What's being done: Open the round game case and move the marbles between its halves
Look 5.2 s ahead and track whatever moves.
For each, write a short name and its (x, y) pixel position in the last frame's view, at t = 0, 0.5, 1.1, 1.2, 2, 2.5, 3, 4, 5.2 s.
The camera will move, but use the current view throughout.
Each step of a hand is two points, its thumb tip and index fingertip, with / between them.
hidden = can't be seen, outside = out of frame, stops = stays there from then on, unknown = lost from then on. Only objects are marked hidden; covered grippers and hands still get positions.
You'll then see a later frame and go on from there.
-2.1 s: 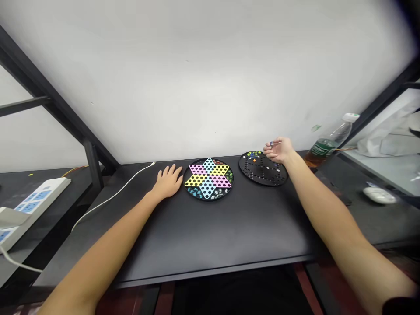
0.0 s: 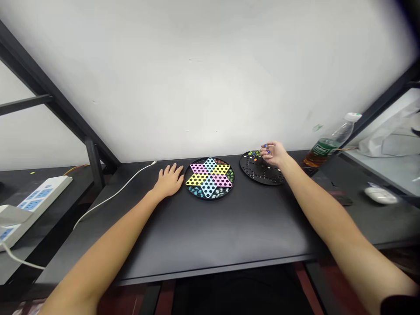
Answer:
round Chinese checkers base with star board: (210, 179) (210, 179) (210, 179) (210, 179) (210, 179) (210, 178) (214, 186) (223, 197) (223, 198)
right hand: (263, 143)/(266, 146) (251, 153)/(256, 154) (253, 154)/(255, 154) (253, 156)/(255, 156) (263, 139)/(266, 141) (223, 164)/(225, 166) (235, 177)/(234, 180) (218, 170)/(223, 170) (215, 167)/(218, 170)

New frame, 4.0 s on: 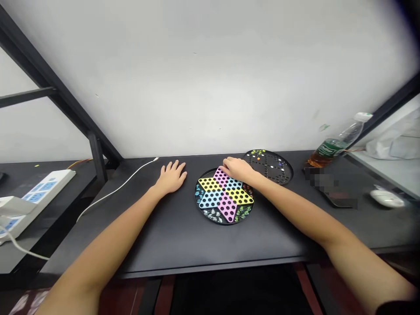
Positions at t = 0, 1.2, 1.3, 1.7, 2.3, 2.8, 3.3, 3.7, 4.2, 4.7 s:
handful of yellow marbles: (258, 152) (258, 152) (258, 152) (258, 152) (258, 152) (258, 152) (258, 152) (266, 151) (272, 148) (271, 145)
right hand: (220, 168)/(225, 168) (217, 165)/(221, 168) (217, 164)/(221, 169) (218, 165)/(221, 169) (224, 160)/(227, 164) (257, 155)/(263, 158) (270, 148)/(274, 147) (263, 152)/(264, 152) (266, 144)/(267, 146) (268, 144)/(270, 147)

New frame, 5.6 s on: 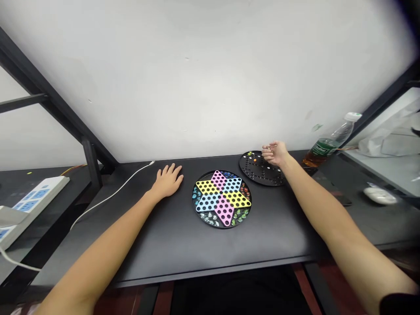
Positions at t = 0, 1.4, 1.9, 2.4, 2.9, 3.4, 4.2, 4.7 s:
handful of yellow marbles: (269, 150) (270, 151) hidden hidden hidden (202, 179) (210, 175) (210, 175)
right hand: (266, 143)/(267, 147) (265, 142)/(268, 146) (251, 154)/(255, 156) (250, 146)/(249, 148) (211, 161)/(221, 168) (197, 179)/(200, 178) (251, 161)/(253, 160) (251, 161)/(253, 162)

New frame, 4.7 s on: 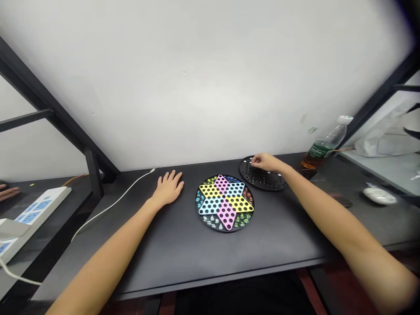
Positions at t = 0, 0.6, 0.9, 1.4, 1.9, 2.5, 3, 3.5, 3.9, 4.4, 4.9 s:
round game case lid with printed top and black inside: (264, 173) (264, 173) (264, 173) (264, 173) (264, 173) (264, 173) (265, 173) (263, 171) (272, 154) (237, 198) (224, 200)
right hand: (251, 165)/(252, 166) (236, 178)/(231, 177) (234, 180)/(231, 180) (233, 181)/(232, 181) (231, 182)/(228, 182) (252, 158)/(250, 161) (266, 189)/(264, 186) (265, 188)/(264, 190) (297, 157)/(298, 156) (251, 178)/(247, 180) (236, 175)/(233, 179)

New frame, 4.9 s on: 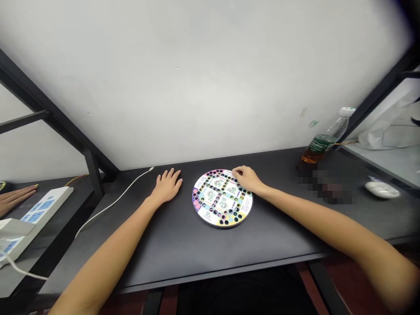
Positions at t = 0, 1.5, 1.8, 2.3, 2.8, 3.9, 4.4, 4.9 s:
round game case lid with printed top and black inside: (222, 197) (225, 184) stops
left hand: (181, 180)/(179, 172) (200, 168)/(201, 164) (201, 172)/(198, 163) (200, 173)/(196, 165) unknown
right hand: (234, 172)/(231, 176) (244, 163)/(242, 163) (243, 166)/(242, 158) (243, 168)/(243, 159) unknown

